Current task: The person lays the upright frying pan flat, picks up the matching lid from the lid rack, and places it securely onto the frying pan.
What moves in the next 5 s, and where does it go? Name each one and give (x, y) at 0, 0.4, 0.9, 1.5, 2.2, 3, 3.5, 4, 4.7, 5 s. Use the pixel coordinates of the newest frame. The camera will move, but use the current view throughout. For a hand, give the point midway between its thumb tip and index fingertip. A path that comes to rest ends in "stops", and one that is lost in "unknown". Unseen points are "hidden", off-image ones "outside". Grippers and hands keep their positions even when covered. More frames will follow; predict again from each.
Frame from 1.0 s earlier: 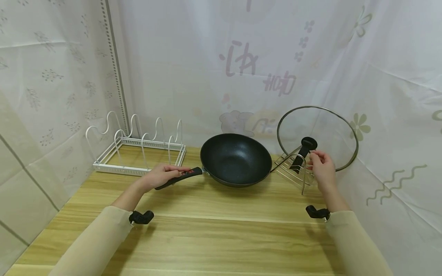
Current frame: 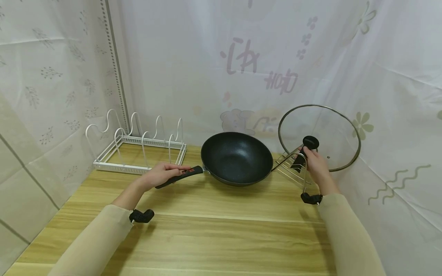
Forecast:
glass pan lid with black handle: (319, 138) (319, 138) (320, 138) (326, 132) (339, 118) (319, 109) (308, 111) (293, 120) (276, 129) (270, 133)
right hand: (299, 147) (297, 148) (300, 147) (303, 143) (312, 132) (295, 128) (287, 128) (281, 131) (269, 136) (263, 138)

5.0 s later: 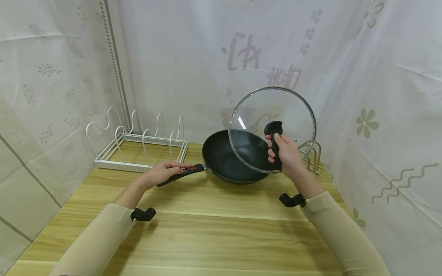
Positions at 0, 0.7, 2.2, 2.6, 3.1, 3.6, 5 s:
glass pan lid with black handle: (272, 130) (258, 137) (243, 149) (242, 150) (240, 153) stops
right hand: (265, 135) (251, 136) (238, 140) stops

